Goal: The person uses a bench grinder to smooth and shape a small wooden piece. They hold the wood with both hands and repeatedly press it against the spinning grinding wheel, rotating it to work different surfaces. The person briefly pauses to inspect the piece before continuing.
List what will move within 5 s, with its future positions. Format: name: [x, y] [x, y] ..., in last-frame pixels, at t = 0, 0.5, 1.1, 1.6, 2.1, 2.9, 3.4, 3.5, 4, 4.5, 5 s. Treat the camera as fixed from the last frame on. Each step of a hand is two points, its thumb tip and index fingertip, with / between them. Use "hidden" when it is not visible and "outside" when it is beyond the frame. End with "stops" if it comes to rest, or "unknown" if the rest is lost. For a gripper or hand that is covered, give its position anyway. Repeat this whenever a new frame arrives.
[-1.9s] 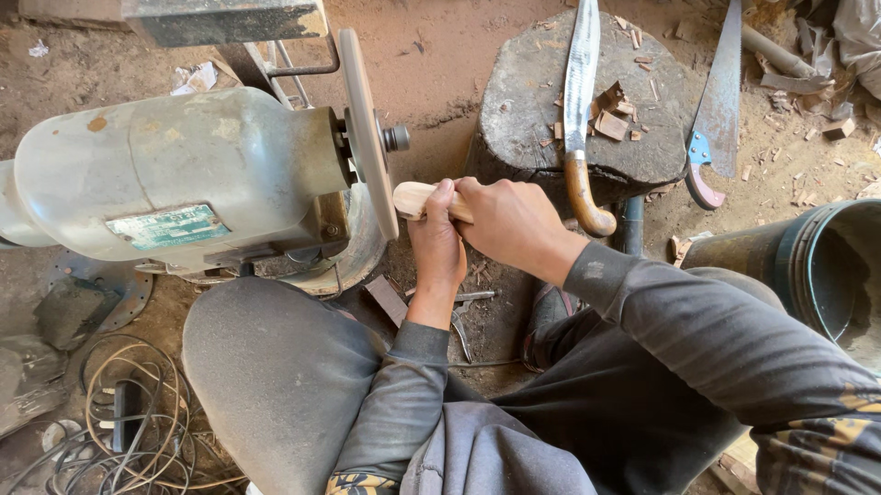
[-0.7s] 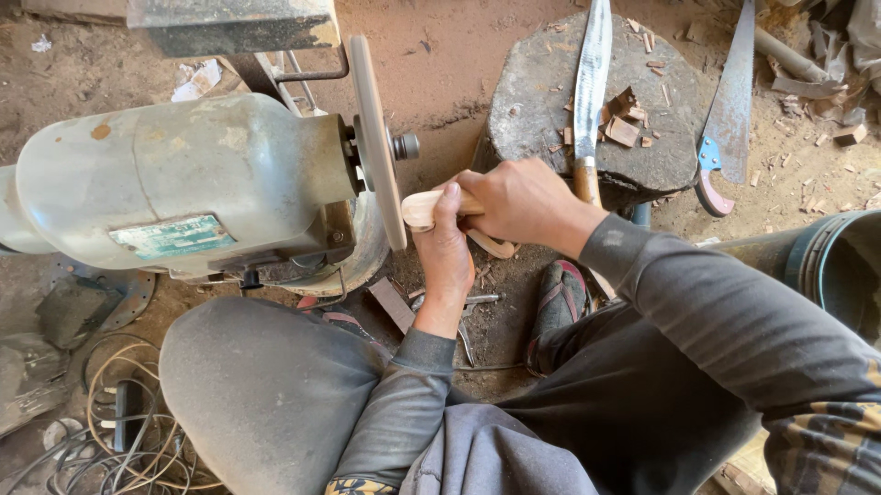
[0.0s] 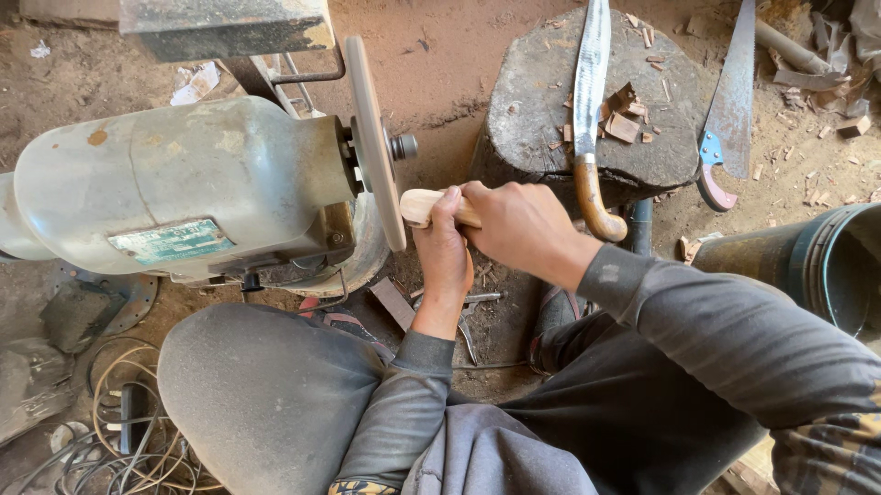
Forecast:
pale curved wooden handle piece: [460, 210] [456, 196] [446, 195] [456, 204] [459, 217] [452, 235] [457, 221] [459, 218] [466, 208] [482, 210] [447, 174]
left hand: [448, 195]/[452, 187] [446, 188]/[452, 168] [445, 188]/[443, 161] [446, 194]/[455, 177] [444, 201]/[457, 191] [444, 214]/[470, 225] [443, 203]/[460, 200] [444, 202]/[456, 195] [476, 210]/[469, 179] [480, 240]/[493, 257] [461, 224]/[478, 236]
right hand: [464, 222]/[468, 198] [460, 212]/[449, 180] [449, 212]/[442, 181] [457, 223]/[448, 186] [460, 231]/[465, 201] [464, 259]/[470, 225] [459, 238]/[465, 212] [459, 237]/[459, 200] [474, 215]/[467, 194] [501, 212]/[476, 187] [462, 130]/[453, 118]

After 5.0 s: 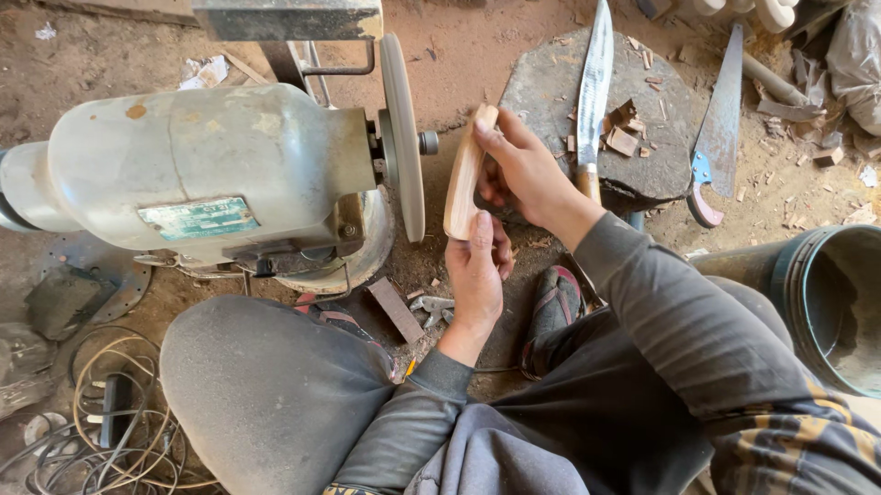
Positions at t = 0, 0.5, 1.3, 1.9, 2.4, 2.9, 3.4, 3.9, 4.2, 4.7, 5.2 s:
pale curved wooden handle piece: [467, 172] [435, 177] [446, 170] [464, 179] [441, 173] [489, 200] [567, 251] [585, 262] [559, 273] [526, 254] [474, 220]
left hand: [480, 219]/[494, 233] [463, 207]/[472, 226] [449, 201]/[459, 235] [445, 207]/[458, 241] [447, 207]/[458, 241] [528, 250]/[518, 249] [567, 330]/[555, 286] [562, 337]/[545, 289] [518, 293]/[496, 250] [525, 265]/[522, 235] [485, 206]/[491, 178]
right hand: [484, 130]/[474, 120] [440, 120]/[427, 123] [470, 118]/[465, 128] [511, 141]/[505, 150] [468, 125]/[459, 133] [509, 151]/[484, 132] [596, 203]/[561, 175] [624, 223]/[586, 188] [603, 267]/[594, 233] [528, 273]/[543, 252] [490, 229]/[490, 206]

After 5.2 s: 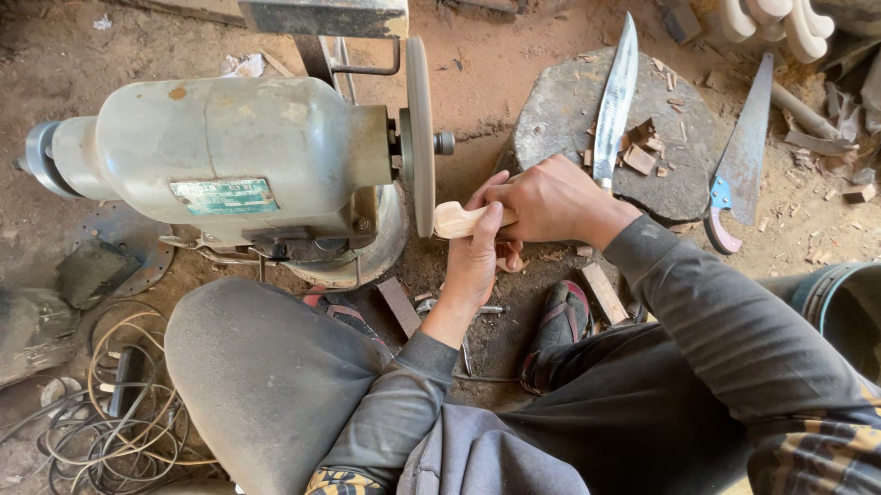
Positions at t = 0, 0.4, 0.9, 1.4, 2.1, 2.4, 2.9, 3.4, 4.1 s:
pale curved wooden handle piece: [485, 217] [486, 209] [483, 222] [478, 233] [487, 217] [487, 211] [475, 226] [490, 221] [569, 252]
left hand: [496, 203]/[504, 179] [492, 193]/[507, 176] [488, 207]/[517, 204] [480, 217]/[516, 227] [486, 203]/[511, 197] [494, 196]/[516, 186] [474, 211]/[507, 215] [484, 210]/[510, 197] [515, 273]/[540, 264]
right hand: [499, 228]/[501, 207] [494, 218]/[482, 196] [491, 234]/[488, 212] [484, 249]/[495, 234] [490, 236]/[488, 210] [498, 230]/[491, 203] [482, 245]/[498, 229] [496, 239]/[486, 206] [612, 229]/[589, 185]

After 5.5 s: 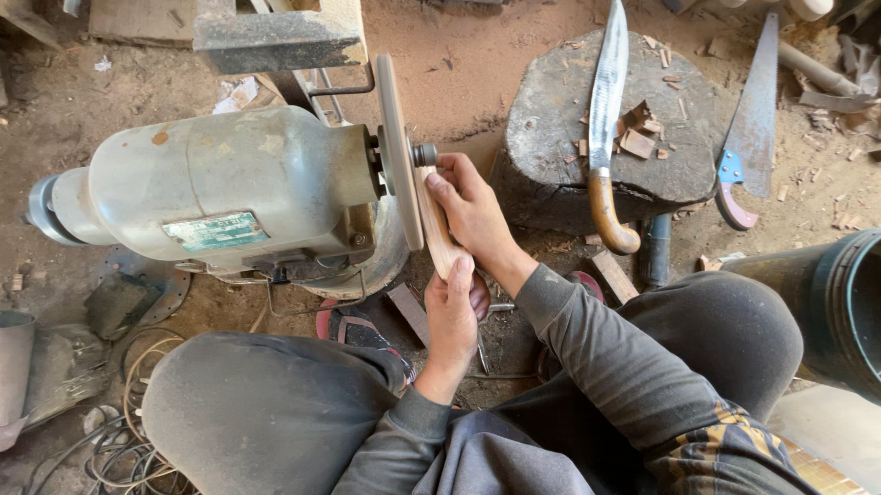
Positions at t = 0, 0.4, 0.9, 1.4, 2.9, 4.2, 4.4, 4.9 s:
pale curved wooden handle piece: [434, 224] [435, 214] [487, 259] [529, 269] [489, 228] [443, 199] [442, 215] [463, 284]
left hand: [460, 261]/[476, 272] [454, 247]/[470, 262] [511, 307]/[477, 313] [533, 327]/[508, 300] [503, 279]/[501, 271] [455, 236]/[470, 259] [457, 251]/[475, 270] [504, 321]/[499, 319]
right hand: [434, 180]/[432, 168] [436, 164]/[433, 150] [494, 233]/[489, 188] [515, 253]/[517, 252] [499, 188]/[493, 166] [449, 157]/[446, 135] [441, 166]/[439, 144] [461, 256]/[455, 218]

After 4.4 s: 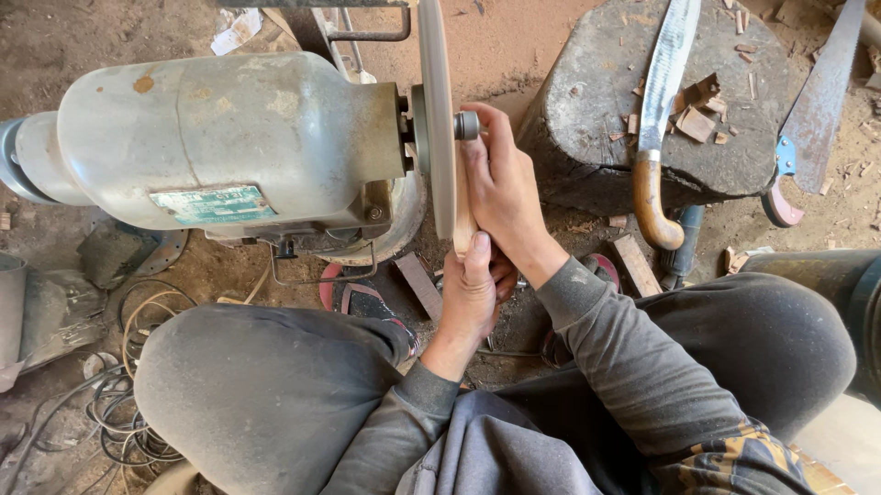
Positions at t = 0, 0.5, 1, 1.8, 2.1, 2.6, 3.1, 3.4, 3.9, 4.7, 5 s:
pale curved wooden handle piece: [464, 193] [481, 272] [499, 213] [469, 177] [463, 213] [471, 307] [484, 259] [479, 217] [472, 185] [456, 338] [494, 333]
left hand: [477, 235]/[493, 256] [521, 316]/[512, 309] [511, 263]/[488, 254] [483, 224]/[477, 224] [480, 257]/[475, 255] [477, 344]/[453, 329] [490, 305]/[458, 286] [481, 262]/[465, 251] [477, 232]/[474, 225] [449, 369]/[423, 352] [482, 399]/[453, 350]
right hand: [470, 136]/[469, 108] [484, 245]/[481, 200] [521, 170]/[511, 138] [478, 125]/[480, 96] [468, 160]/[475, 130] [495, 280]/[485, 240] [512, 230]/[504, 187] [496, 178]/[499, 139] [490, 133]/[494, 102] [483, 332]/[478, 276] [518, 316]/[520, 254]

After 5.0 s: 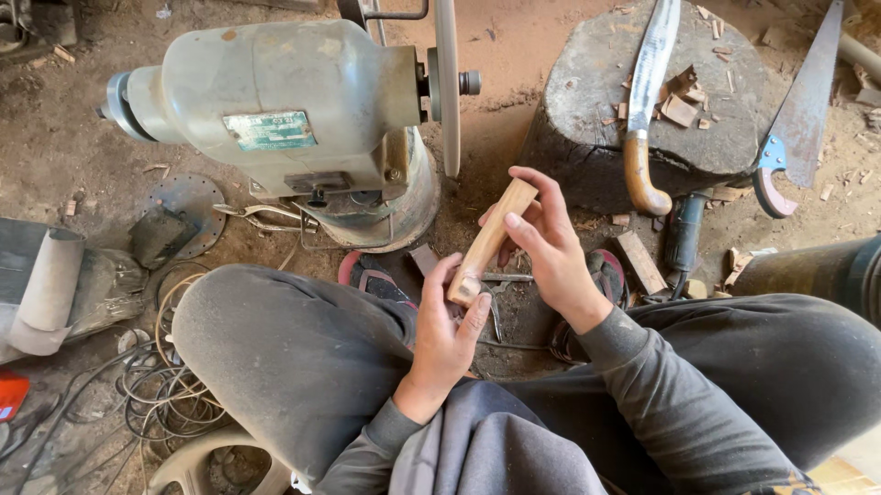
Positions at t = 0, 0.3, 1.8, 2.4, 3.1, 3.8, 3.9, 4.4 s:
pale curved wooden handle piece: [493, 238] [504, 220] [472, 148] [490, 165] [478, 138] [492, 227] [528, 247] [585, 312]
left hand: [484, 297]/[459, 259] [494, 281]/[473, 243] [458, 183]/[485, 201] [492, 218]/[488, 230] [478, 181]/[482, 187] [508, 271]/[504, 281] [532, 297]/[526, 302] [577, 363]/[560, 364]
right hand: [510, 216]/[512, 172] [532, 200]/[525, 150] [477, 96]/[478, 85] [507, 127]/[501, 106] [488, 90]/[486, 73] [491, 191]/[490, 163] [521, 221]/[514, 203] [575, 276]/[588, 301]

